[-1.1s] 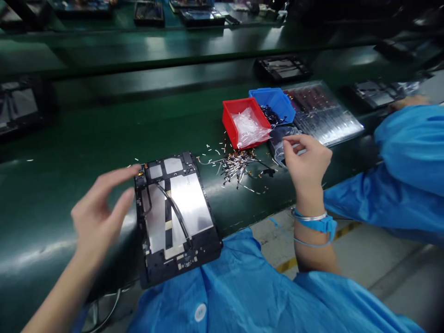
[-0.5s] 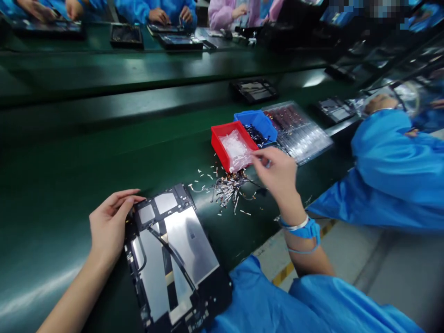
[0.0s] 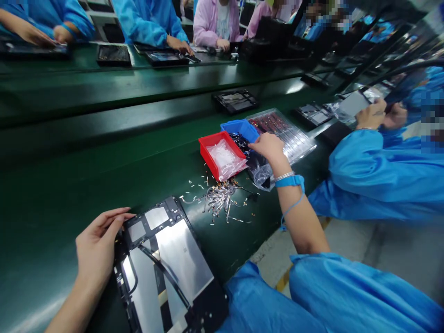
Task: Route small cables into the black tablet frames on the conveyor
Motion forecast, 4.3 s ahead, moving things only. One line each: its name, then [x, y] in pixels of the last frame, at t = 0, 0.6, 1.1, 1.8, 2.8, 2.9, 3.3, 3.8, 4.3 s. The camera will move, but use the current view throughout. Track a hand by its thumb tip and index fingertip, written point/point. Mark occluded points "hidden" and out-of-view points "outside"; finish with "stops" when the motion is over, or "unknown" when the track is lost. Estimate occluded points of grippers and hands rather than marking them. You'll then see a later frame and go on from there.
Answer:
small black cable: hidden [256, 146] [246, 137] [203, 208] [182, 213] [180, 209] [180, 211] [179, 205] [178, 209]
left hand: [128, 214]/[128, 209] [127, 217]/[129, 211] [124, 218]/[131, 212] [128, 217]/[133, 213] [182, 209]/[189, 208] [179, 210]/[187, 208] [176, 211]/[183, 211] [177, 215]/[188, 199] [174, 210]/[184, 188]
right hand: [250, 147]/[253, 146] [259, 147]/[257, 146] [251, 143]/[248, 141] [204, 204]/[204, 206] [185, 214]/[185, 216] [182, 211]/[178, 210] [194, 190]/[188, 192] [178, 203]/[176, 206] [211, 174]/[209, 169]

